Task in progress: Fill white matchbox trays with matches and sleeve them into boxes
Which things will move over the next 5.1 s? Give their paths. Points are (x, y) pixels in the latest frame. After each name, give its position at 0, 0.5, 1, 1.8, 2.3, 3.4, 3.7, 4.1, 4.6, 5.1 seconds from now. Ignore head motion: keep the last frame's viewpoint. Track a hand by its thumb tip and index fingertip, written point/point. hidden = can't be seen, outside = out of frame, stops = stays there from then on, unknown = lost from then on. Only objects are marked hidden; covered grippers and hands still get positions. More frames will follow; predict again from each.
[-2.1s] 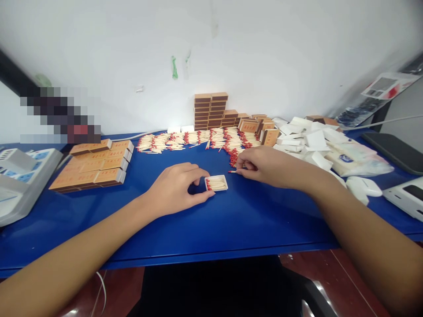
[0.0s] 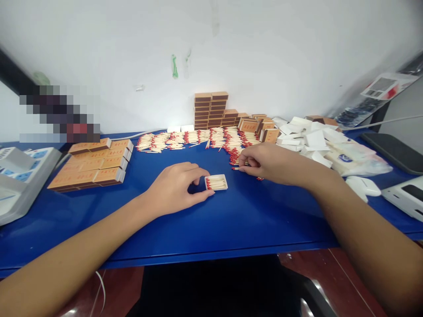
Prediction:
red-tipped matchstick: (238, 169) (239, 170) (223, 175) hidden hidden hidden hidden hidden hidden hidden
red-tipped matchstick: hidden hidden hidden (238, 167) (239, 165) (238, 167) (237, 168) (221, 175) hidden hidden
right hand: (241, 169)/(244, 171) (242, 170)/(248, 174) (227, 177)/(233, 178) (243, 166)/(244, 171) (244, 165)/(244, 169) (241, 164)/(239, 169) (236, 166)/(243, 171) (222, 175)/(226, 178) (237, 162)/(249, 168) (245, 168)/(249, 171)

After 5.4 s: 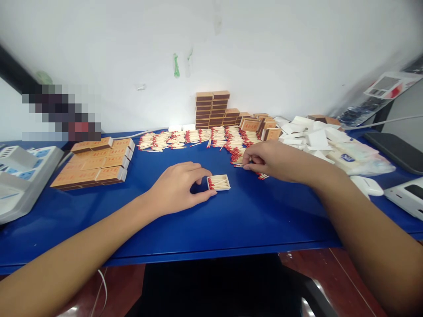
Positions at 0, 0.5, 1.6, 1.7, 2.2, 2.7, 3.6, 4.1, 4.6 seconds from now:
red-tipped matchstick: (242, 166) (241, 166) (223, 178) (223, 178) (219, 181) (219, 181) (219, 182) hidden hidden
right hand: (246, 166)/(250, 170) (246, 166)/(249, 170) (232, 176)/(234, 180) (231, 176)/(232, 180) (226, 180)/(229, 183) (224, 182)/(228, 187) (223, 183)/(229, 186) (232, 165)/(236, 169) (240, 166)/(248, 169)

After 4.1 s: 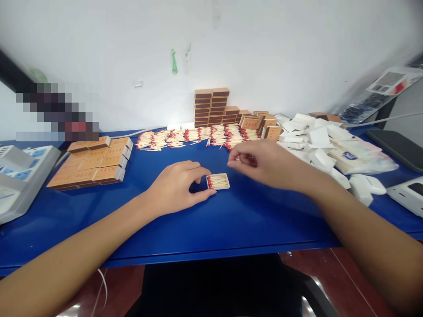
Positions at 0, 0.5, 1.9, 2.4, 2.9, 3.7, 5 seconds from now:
red-tipped matchstick: hidden (240, 165) (237, 166) (218, 181) hidden hidden hidden
red-tipped matchstick: hidden hidden hidden hidden hidden (240, 165) (218, 179)
right hand: (232, 164)/(236, 168) (240, 165)/(248, 168) (239, 165)/(246, 170) (217, 182)/(224, 186) (241, 162)/(241, 167) (246, 164)/(246, 167) (224, 178)/(227, 181)

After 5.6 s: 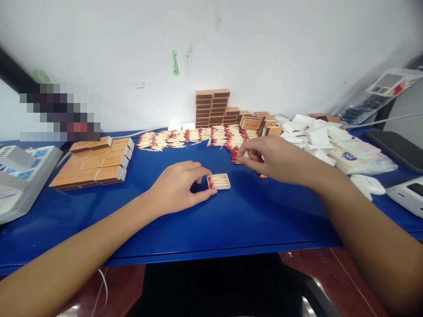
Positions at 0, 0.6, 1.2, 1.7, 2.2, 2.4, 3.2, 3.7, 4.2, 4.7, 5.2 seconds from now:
red-tipped matchstick: hidden (243, 164) (241, 163) (228, 169) (220, 177) hidden hidden hidden hidden hidden hidden
red-tipped matchstick: hidden hidden hidden hidden hidden hidden (237, 164) (237, 164) (239, 165) (232, 168) (222, 176)
right hand: (242, 161)/(244, 166) (250, 165)/(252, 169) (246, 162)/(247, 167) (231, 168)/(236, 172) (225, 176)/(226, 179) (244, 158)/(245, 163) (241, 164)/(243, 168) (239, 162)/(241, 167) (244, 164)/(250, 169) (239, 165)/(242, 170) (227, 177)/(229, 180)

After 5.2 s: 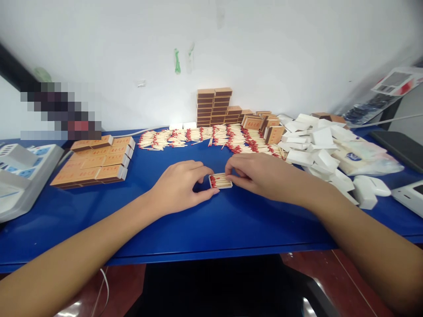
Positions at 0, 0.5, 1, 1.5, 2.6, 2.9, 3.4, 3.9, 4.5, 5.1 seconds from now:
right hand: (229, 176)/(231, 179) (232, 175)/(238, 180) (231, 175)/(235, 181) (226, 175)/(233, 179) (223, 182)/(219, 188) (224, 184)/(218, 188) (224, 183)/(221, 188) (220, 181)/(220, 183) (218, 184)/(215, 187) (220, 177)/(216, 181)

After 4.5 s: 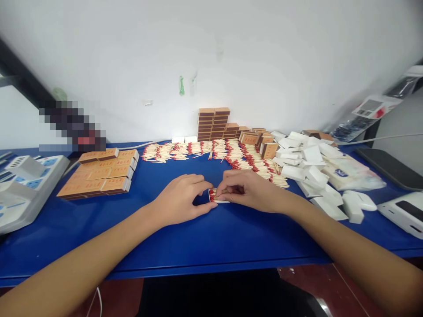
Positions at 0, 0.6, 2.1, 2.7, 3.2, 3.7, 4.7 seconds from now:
white matchbox tray with matches: (219, 195) (220, 195) (212, 184) (208, 185) (209, 192) (211, 194) (211, 183)
orange-brown matchbox sleeve: (270, 151) (270, 151) hidden (233, 188) (236, 193) (231, 191) (230, 181)
left hand: (216, 205)/(213, 193) (217, 203)/(214, 192) (207, 190)/(205, 182) (205, 193)/(202, 184) (204, 198)/(203, 190) (208, 202)/(206, 191) (208, 191)/(208, 184)
right hand: (220, 199)/(217, 201) (222, 193)/(219, 196) (249, 163)/(245, 155) (233, 198)/(229, 183) (230, 195)/(242, 187) (242, 196)/(228, 188) (232, 192)/(232, 181)

